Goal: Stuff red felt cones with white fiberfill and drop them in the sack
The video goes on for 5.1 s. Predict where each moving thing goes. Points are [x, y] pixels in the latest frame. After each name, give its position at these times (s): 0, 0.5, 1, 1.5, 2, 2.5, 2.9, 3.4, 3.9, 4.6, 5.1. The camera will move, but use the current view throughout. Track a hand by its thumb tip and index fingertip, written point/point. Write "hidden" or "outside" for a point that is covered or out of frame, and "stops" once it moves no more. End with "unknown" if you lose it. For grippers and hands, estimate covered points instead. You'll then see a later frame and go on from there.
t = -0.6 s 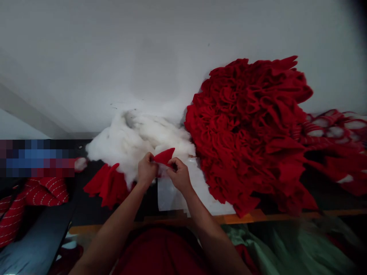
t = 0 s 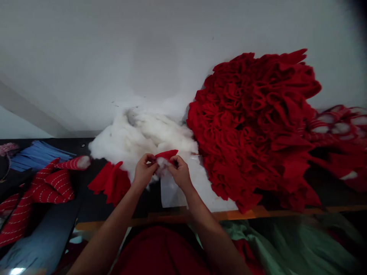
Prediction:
stuffed red felt cone: [166, 157] [152, 159] [145, 161] [135, 165] [138, 163] [134, 165] [139, 163] [139, 166] [139, 169] [137, 166] [136, 166]
left hand: [158, 164]/[155, 159] [140, 157]/[141, 155] [132, 161]/[132, 159] [130, 168]/[128, 164] [127, 167]/[125, 162] [129, 170]/[128, 163] [128, 167]/[130, 165] [129, 171]/[128, 165] [129, 167]/[129, 166] [134, 170]/[133, 165] [125, 167]/[126, 165]
right hand: [169, 166]/[170, 163] [161, 166]/[161, 162] [155, 169]/[157, 165] [140, 174]/[144, 169] [146, 168]/[148, 166] [138, 170]/[144, 167] [147, 170]/[149, 172] [146, 169]/[149, 172] [145, 173]/[148, 175] [137, 170]/[145, 166] [142, 171]/[144, 168]

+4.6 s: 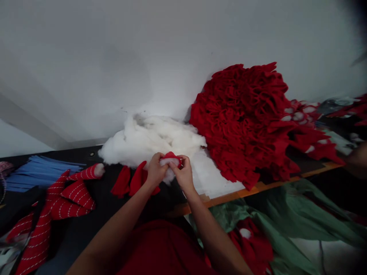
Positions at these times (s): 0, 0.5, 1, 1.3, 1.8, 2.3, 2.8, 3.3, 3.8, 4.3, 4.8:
stuffed red felt cone: [170, 160] [169, 160] [169, 160] [171, 162] [171, 161] [172, 167] [179, 166] [176, 172] [185, 182] [197, 187] [212, 189]
left hand: [167, 164]/[166, 159] [159, 162]/[160, 160] [164, 166]/[160, 162] [164, 167]/[162, 161] [165, 167]/[163, 161] [164, 166]/[166, 163] [169, 169]/[167, 166] [175, 162]/[175, 159] [175, 173]/[184, 166] [192, 180]/[195, 170] [208, 180]/[213, 181]
right hand: [172, 163]/[177, 159] [176, 163]/[176, 161] [177, 161]/[179, 160] [169, 170]/[177, 157] [173, 166]/[177, 159] [174, 164]/[174, 163] [188, 171]/[187, 170] [196, 189]/[196, 180] [189, 201]/[192, 185] [212, 204]/[213, 188] [239, 201]/[240, 189]

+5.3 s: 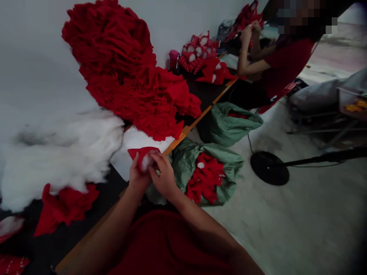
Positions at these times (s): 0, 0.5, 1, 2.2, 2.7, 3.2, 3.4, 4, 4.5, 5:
stuffed red felt cone: [143, 157] [136, 157] [73, 178] [42, 175] [70, 162] [80, 164] [85, 163] [88, 167] [83, 170] [86, 171]
left hand: [139, 152]/[148, 151] [139, 158]/[144, 155] [88, 172]/[85, 173] [30, 179]/[39, 173] [65, 172]/[58, 168] [77, 170]/[71, 165] [79, 170]/[72, 167] [82, 177]/[78, 171] [82, 177]/[74, 169] [77, 180]/[71, 175]
right hand: [153, 167]/[149, 155] [145, 165]/[141, 161] [89, 182]/[96, 179] [55, 168]/[56, 166] [82, 159]/[80, 156] [87, 159]/[85, 157] [94, 156]/[92, 154] [95, 158]/[94, 156] [87, 162]/[89, 159] [93, 163]/[95, 162]

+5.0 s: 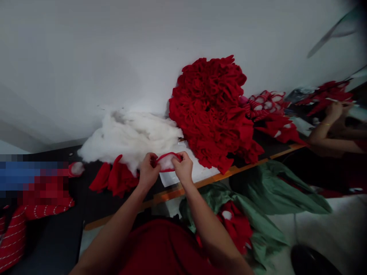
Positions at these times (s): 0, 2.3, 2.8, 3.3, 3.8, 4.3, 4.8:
red felt cone: [119, 176] hidden hidden hidden [118, 178] [119, 172] [139, 177]
left hand: [159, 165]/[158, 159] [226, 207]/[221, 204] [216, 206]/[213, 204] [189, 203]/[184, 202] [110, 196]/[108, 193] [109, 181]/[113, 177] [132, 169]/[132, 170]

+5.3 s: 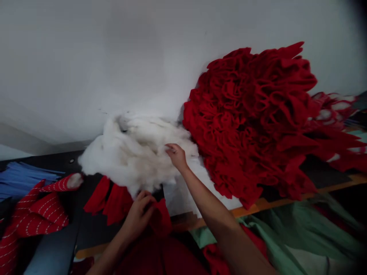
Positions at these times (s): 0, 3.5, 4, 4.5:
red felt cone: [160, 217] [176, 187] [175, 185] [178, 185]
left hand: [153, 204]/[157, 206] [165, 159]/[165, 154] [174, 167]/[172, 158] [170, 163]/[177, 161]

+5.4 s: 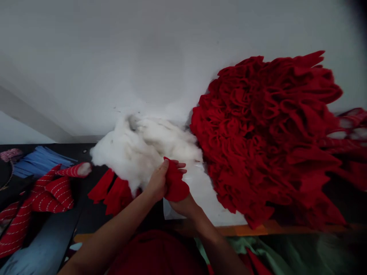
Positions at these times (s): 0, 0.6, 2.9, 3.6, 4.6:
red felt cone: [175, 182] [169, 180] [156, 211] stops
tuft of white fiberfill: hidden hidden [165, 162] [175, 161] [172, 170]
left hand: [167, 158]/[175, 162] [158, 160]/[158, 162] [153, 166]/[147, 153] [160, 161]/[158, 153] [166, 164]/[170, 162]

